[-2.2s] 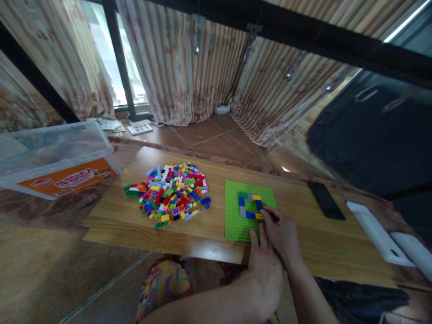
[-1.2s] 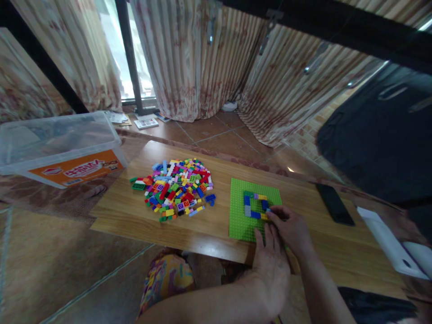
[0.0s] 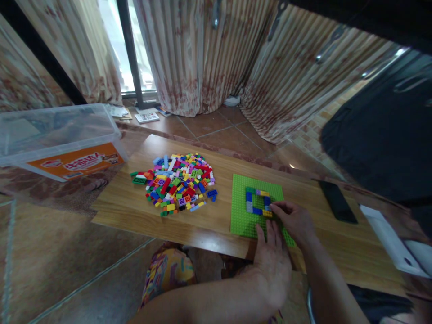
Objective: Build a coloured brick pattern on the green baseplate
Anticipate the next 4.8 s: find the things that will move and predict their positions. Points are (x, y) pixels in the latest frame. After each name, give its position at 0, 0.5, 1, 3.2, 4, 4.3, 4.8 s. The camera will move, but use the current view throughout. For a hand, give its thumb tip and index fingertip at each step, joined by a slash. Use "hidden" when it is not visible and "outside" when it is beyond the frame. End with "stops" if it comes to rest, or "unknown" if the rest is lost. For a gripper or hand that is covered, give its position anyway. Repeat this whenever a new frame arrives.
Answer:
right hand: (269, 206)/(270, 207) (267, 204)/(271, 210) (266, 204)/(272, 211) (314, 193)/(305, 202) (267, 203)/(270, 210) stops

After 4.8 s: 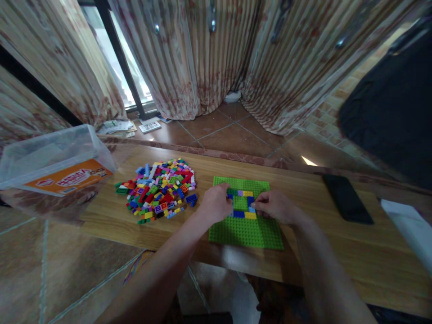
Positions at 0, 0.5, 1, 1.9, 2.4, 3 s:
left hand: (227, 200)/(231, 189) (228, 197)/(235, 184) (232, 197)/(235, 185) (228, 194)/(234, 190) (228, 196)/(234, 190) (224, 192)/(231, 190)
right hand: (252, 206)/(257, 213) (258, 197)/(262, 208) (255, 192)/(252, 193) (253, 199)/(250, 197) (253, 200)/(251, 198) (252, 188)/(252, 187)

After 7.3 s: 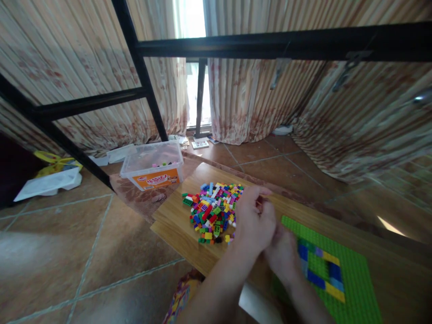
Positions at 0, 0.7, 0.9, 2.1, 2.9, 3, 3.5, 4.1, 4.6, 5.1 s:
yellow brick: hidden (293, 220) (298, 224) (299, 217) (267, 197) (272, 198) (298, 210) (323, 231) (313, 227) (314, 226)
left hand: (264, 204)/(272, 196) (293, 219)/(294, 220) (300, 223)/(300, 225) (306, 218)/(293, 220) (273, 199)/(265, 197) (278, 200)/(269, 198) (305, 213)/(290, 208) (332, 233)/(321, 227) (330, 235)/(319, 234) (324, 228)/(316, 236)
right hand: (256, 221)/(255, 212) (303, 218)/(295, 215) (300, 221)/(296, 222) (300, 223)/(293, 230) (279, 213)/(265, 207) (276, 213)/(263, 207) (306, 216)/(302, 205) (309, 237)/(308, 215) (300, 235)/(298, 216) (309, 232)/(308, 218)

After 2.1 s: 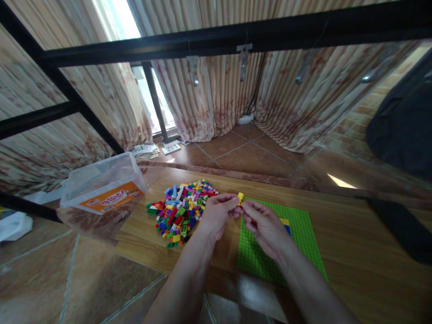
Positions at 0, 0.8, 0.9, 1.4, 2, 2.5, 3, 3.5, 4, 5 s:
yellow brick: (240, 198) (215, 187) (218, 188) (237, 192) (259, 203) (255, 202) (258, 201) (288, 204) (264, 210) (221, 220)
left hand: (245, 197)/(241, 201) (220, 188)/(216, 187) (224, 188)/(219, 188) (245, 192)/(238, 191) (265, 204)/(262, 201) (265, 205)/(262, 207) (261, 201)/(259, 210) (261, 207)/(263, 212) (243, 196)/(249, 191) unknown
right hand: (241, 203)/(241, 210) (231, 199)/(223, 196) (228, 199)/(219, 196) (249, 194)/(247, 186) (255, 212)/(252, 193) (250, 212)/(247, 196) (256, 207)/(255, 195) (287, 211)/(284, 200) (246, 227)/(238, 220) (233, 220)/(226, 214)

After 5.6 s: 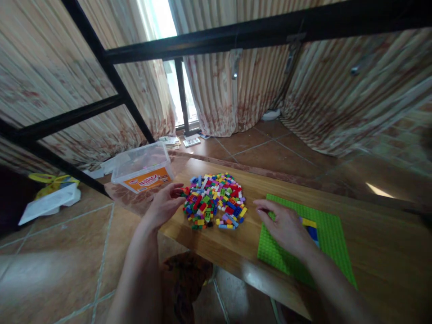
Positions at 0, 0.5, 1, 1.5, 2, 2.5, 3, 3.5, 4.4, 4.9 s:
dark green brick: (180, 192) (265, 211) (301, 211) (315, 221) (314, 219) (315, 217) (305, 222) (301, 225) (300, 230) (298, 229)
left hand: (189, 198)/(188, 187) (264, 210)/(265, 203) (287, 210)/(283, 210) (286, 212)/(288, 214) (285, 212)/(287, 214) (286, 214)/(287, 217) (285, 214)/(286, 217) (284, 214)/(285, 214) stops
right hand: (260, 210)/(252, 205) (265, 222)/(258, 202) (299, 218)/(295, 207) (314, 228)/(307, 216) (318, 227)/(309, 215) (319, 225)/(308, 213) (306, 231)/(298, 220) (301, 232)/(298, 222) (298, 224)/(310, 221) (298, 225)/(308, 221)

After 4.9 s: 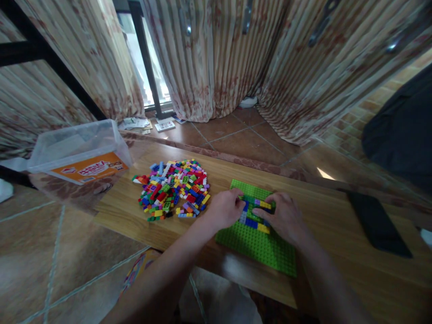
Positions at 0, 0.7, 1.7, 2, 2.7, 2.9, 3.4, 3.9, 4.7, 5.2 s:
dark blue brick: hidden hidden hidden hidden hidden hidden hidden hidden (205, 197) (226, 191)
left hand: (243, 203)/(244, 198) (248, 210)/(245, 198) (254, 210)/(246, 195) (254, 211)/(246, 196) (253, 214)/(247, 199) (255, 216)/(247, 201) (238, 188)/(237, 182) (198, 166)/(199, 163) (201, 169)/(202, 166) (224, 190)/(229, 191)
right hand: (255, 208)/(265, 204) (265, 195)/(265, 202) (257, 199)/(262, 203) (264, 195)/(264, 200) unknown

